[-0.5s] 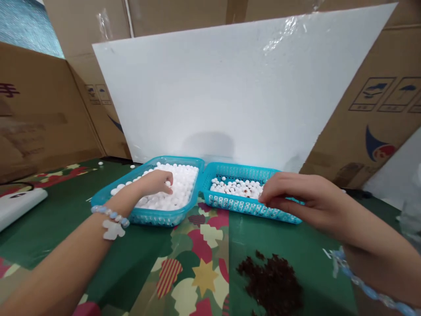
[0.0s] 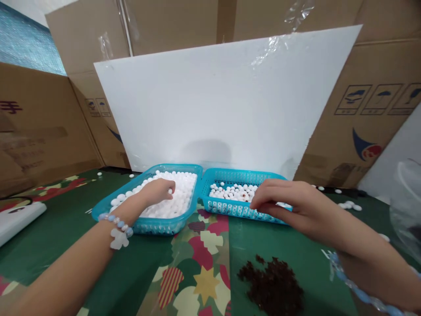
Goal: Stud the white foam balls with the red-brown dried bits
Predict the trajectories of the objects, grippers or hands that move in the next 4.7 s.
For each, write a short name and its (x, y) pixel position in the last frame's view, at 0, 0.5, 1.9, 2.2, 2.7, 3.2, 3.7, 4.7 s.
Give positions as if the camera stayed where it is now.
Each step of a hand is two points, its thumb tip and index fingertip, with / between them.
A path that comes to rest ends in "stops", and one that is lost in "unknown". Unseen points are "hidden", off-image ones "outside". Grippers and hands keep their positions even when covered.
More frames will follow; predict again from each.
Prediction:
white foam ball: hidden (210, 194) (229, 215) (225, 217) (234, 179) hidden hidden hidden
handful of white foam balls: (188, 185) (192, 188) (203, 213) (201, 213) hidden hidden hidden hidden
red-brown dried bit: hidden (232, 207) (239, 217) hidden hidden hidden hidden hidden
left hand: (179, 193)/(174, 193) (211, 197)/(200, 188) (230, 224)/(217, 217) (227, 224)/(218, 217) (241, 182)/(241, 181) (237, 174)/(233, 170) (238, 174)/(234, 172) (178, 199)/(176, 198)
right hand: (259, 203)/(254, 216) (235, 206)/(239, 209) (242, 213)/(245, 229) (239, 209)/(233, 222) (252, 180)/(249, 175) (326, 157)/(318, 158) (341, 171)/(327, 178) (254, 282)/(245, 283)

